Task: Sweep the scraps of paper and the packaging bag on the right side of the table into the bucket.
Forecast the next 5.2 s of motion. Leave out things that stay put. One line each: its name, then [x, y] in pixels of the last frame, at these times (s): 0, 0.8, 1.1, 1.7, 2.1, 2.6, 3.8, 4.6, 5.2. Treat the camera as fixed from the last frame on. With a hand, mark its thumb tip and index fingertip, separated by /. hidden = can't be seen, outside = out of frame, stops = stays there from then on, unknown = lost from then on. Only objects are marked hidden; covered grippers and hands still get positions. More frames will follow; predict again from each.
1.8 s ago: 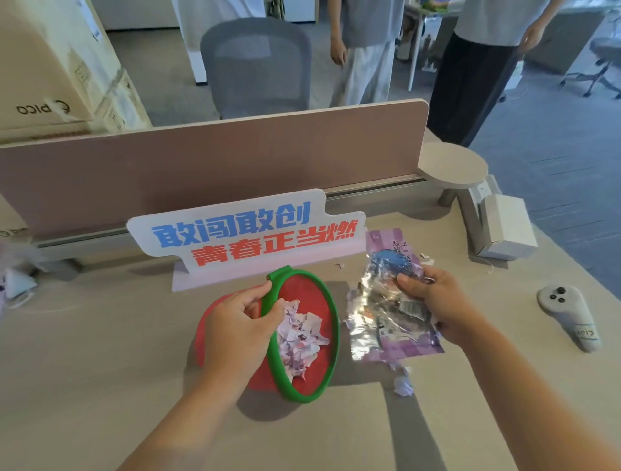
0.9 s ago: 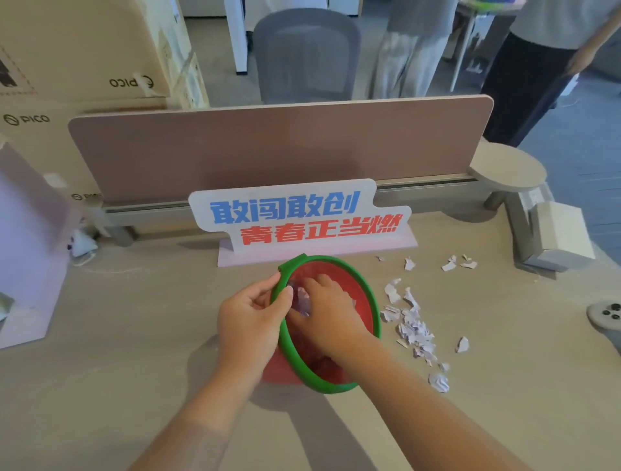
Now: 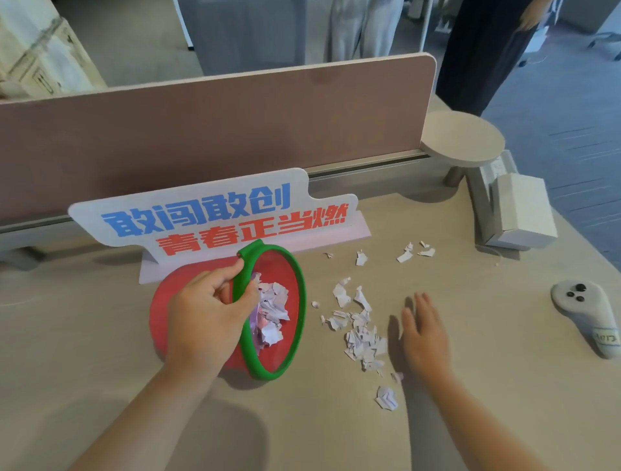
red bucket with green rim: [243, 313] [234, 282] [227, 283] [228, 284] [227, 288] [225, 301] [211, 318] [206, 359] [216, 367]
pile of white paper scraps: [361, 332] [362, 331] [358, 329] [363, 333] [358, 337] [358, 346] [322, 319] [243, 339] [233, 374]
white sign with blue and red Chinese text: [233, 223] [233, 223] [233, 223] [221, 222] stops
left hand: [254, 282]/[245, 262] [245, 248]/[239, 228] [242, 249]/[232, 229] [246, 253]/[237, 233] [245, 254]/[237, 233] [238, 266]/[227, 241] [233, 285]/[222, 258] [192, 308]/[177, 293] [201, 320]/[188, 301]
right hand: [407, 310]/[415, 293] [326, 256]/[325, 245] [327, 265]/[326, 272] [346, 269]/[346, 259] [332, 277]/[332, 270] [328, 335]/[316, 316] [305, 321]/[311, 309] [232, 283]/[238, 312] [233, 301]/[213, 313]

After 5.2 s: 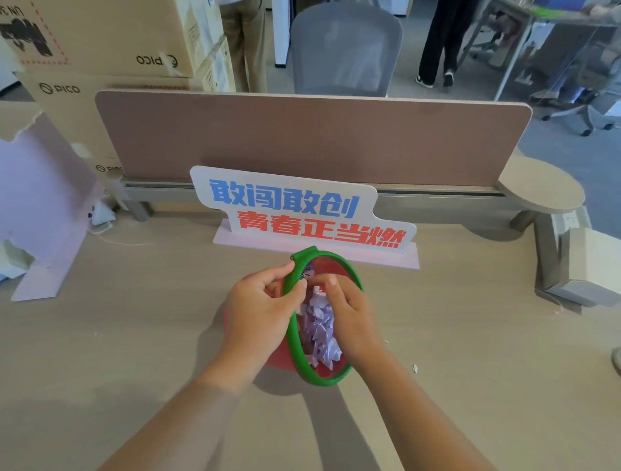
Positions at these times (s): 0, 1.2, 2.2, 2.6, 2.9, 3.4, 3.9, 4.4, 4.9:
red bucket with green rim: [310, 320] [276, 290] [276, 297] [272, 297] [270, 299] [266, 296] stops
pile of white paper scraps: [323, 328] [291, 309] stops
left hand: [305, 280]/[299, 263] [261, 255]/[253, 240] [275, 264]/[266, 244] [271, 265]/[261, 245] [270, 266]/[263, 246] [266, 262]/[259, 243] [270, 258]/[266, 242] [272, 258]/[266, 239] [235, 261]/[227, 245]
right hand: [328, 273]/[308, 280] [344, 307]/[340, 293] [355, 312]/[351, 317] [358, 305]/[354, 311] [281, 292]/[278, 296] [362, 312]/[361, 314] [359, 325]/[360, 324] [320, 284]/[315, 286] [317, 296]/[312, 296]

